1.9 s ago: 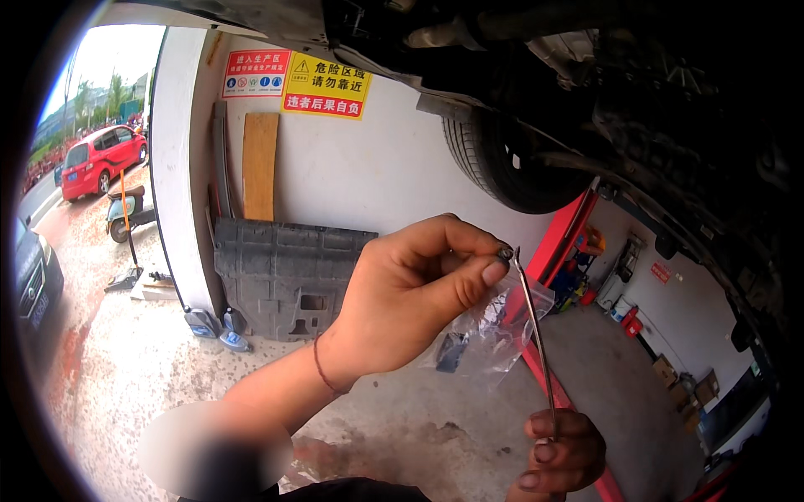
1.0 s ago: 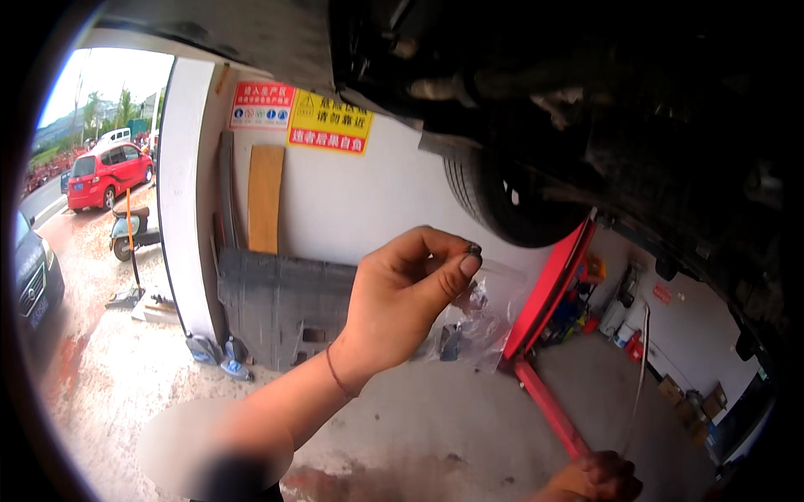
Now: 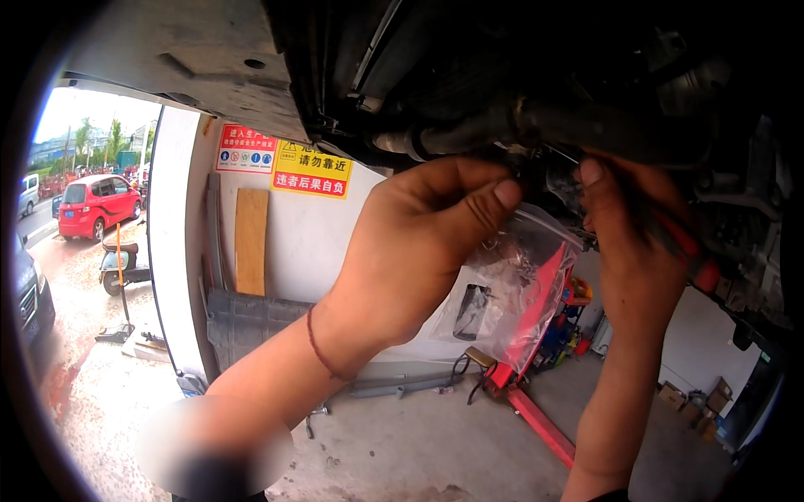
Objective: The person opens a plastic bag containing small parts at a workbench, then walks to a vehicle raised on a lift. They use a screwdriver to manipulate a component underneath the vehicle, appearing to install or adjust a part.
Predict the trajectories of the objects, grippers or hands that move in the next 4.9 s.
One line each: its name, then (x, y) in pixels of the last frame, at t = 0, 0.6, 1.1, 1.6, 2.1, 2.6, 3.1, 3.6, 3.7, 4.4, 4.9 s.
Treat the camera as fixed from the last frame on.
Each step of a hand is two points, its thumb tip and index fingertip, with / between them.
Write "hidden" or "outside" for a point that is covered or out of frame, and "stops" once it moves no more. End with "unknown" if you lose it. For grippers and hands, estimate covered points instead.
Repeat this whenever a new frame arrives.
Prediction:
metal hook pick with red and black handle: (616, 191) (616, 196) (610, 199) (579, 199) (572, 199) (571, 200) (671, 277) (635, 275) (634, 274) (626, 266) (630, 266)
right hand: (590, 171)/(592, 146) (592, 180)/(591, 161) (583, 181)/(583, 154) (552, 191)/(556, 168) (536, 192)/(548, 175) (537, 193)/(541, 177) (693, 333)/(691, 286) (691, 331)/(686, 302) (689, 326)/(687, 299) (691, 316)/(677, 289) (692, 318)/(678, 292)

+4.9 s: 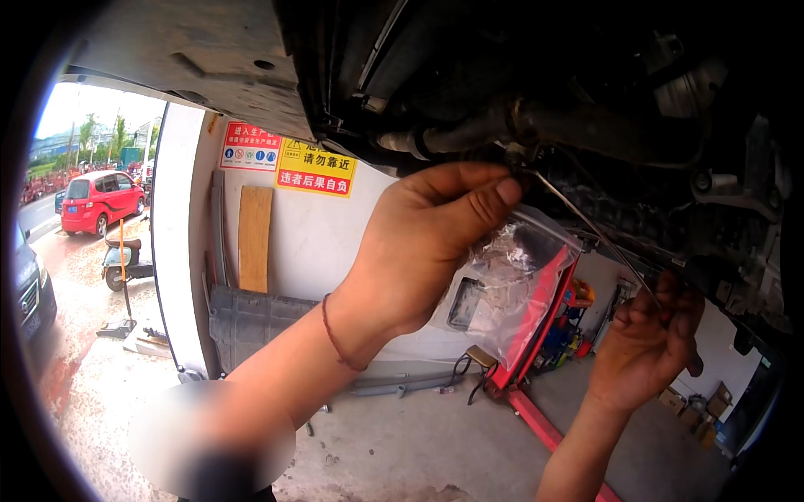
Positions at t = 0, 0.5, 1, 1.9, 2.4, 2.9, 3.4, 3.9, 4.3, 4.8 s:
metal hook pick with red and black handle: (628, 265) (632, 265) (634, 283) (524, 441) (511, 435) (512, 431) (496, 450) (493, 445) (511, 437) (517, 426)
clear zip bag of small parts: (507, 279) (502, 278) (503, 280) (424, 369) (421, 382) (427, 384) (413, 388) (418, 396) (419, 403) (423, 415)
small black clip: (518, 174) (511, 173) (513, 177) (424, 303) (411, 322) (422, 330) (407, 327) (412, 338) (421, 345) (436, 372)
left hand: (506, 187)/(513, 176) (504, 184)/(508, 176) (501, 189)/(506, 176) (422, 313)/(421, 309) (409, 331)/(409, 330) (422, 341)/(420, 337) (410, 335)/(405, 335) (413, 346)/(408, 349) (419, 356)/(415, 356) (427, 385)/(426, 376)
right hand: (690, 317)/(676, 291) (694, 323)/(678, 297) (689, 352)/(689, 323) (582, 480)/(586, 462) (561, 460)/(569, 448) (553, 459)/(568, 446) (535, 475)/(553, 461) (524, 470)/(549, 462) (548, 468)/(562, 455) (553, 456)/(567, 441)

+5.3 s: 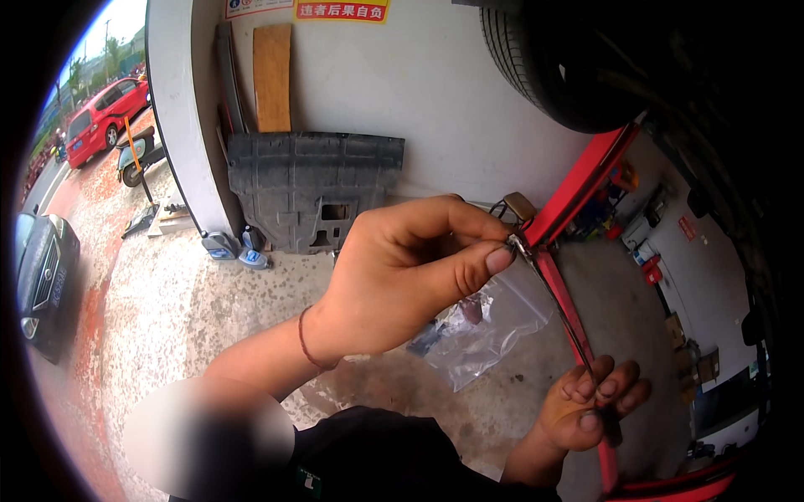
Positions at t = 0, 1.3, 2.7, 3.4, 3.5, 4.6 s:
metal hook pick with red and black handle: (575, 341) (574, 345) (541, 363) (527, 362) (527, 360) (547, 353)
clear zip bag of small parts: (484, 326) (483, 309) (476, 278) (465, 299) (465, 298) (463, 282)
small black clip: (514, 241) (510, 245) (468, 190) (481, 208) (480, 208) (465, 183)
left hand: (509, 264)/(503, 251) (500, 269)/(491, 246) (470, 208)/(457, 200) (481, 225)/(471, 215) (480, 225)/(471, 215) (466, 207)/(456, 197)
right hand: (584, 412)/(622, 401) (583, 392)/(615, 403) (557, 404)/(588, 401) (550, 395)/(579, 383) (549, 393)/(578, 381) (566, 395)/(597, 386)

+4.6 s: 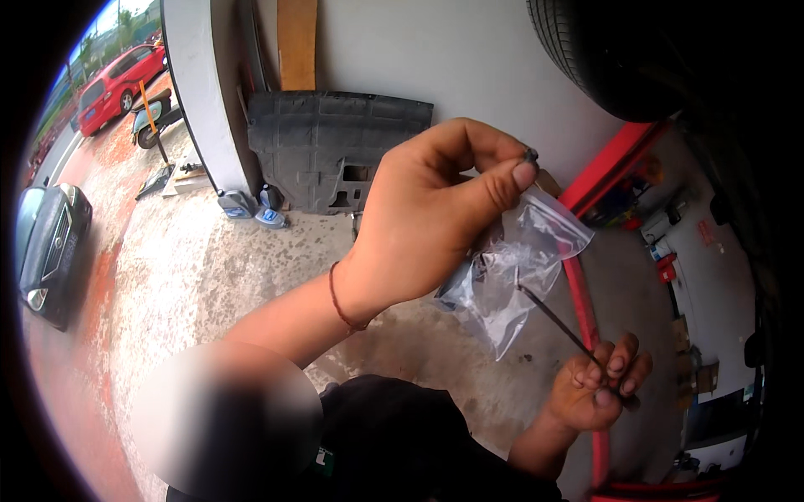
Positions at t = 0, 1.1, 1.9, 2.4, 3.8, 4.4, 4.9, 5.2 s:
metal hook pick with red and black handle: (582, 346) (548, 331) (602, 324) (593, 331) hidden hidden hidden hidden
clear zip bag of small parts: (518, 266) (517, 238) (512, 305) (513, 318) (751, 199) hidden hidden hidden
small black clip: (530, 157) (507, 143) (530, 236) (533, 247) hidden hidden hidden hidden
left hand: (530, 184)/(517, 171) (510, 163)/(495, 153) (512, 255)/(509, 234) (515, 265)/(510, 246) unknown
right hand: (596, 392)/(625, 386) (562, 372)/(588, 358) (613, 378)/(634, 376) (599, 385)/(620, 398) unknown

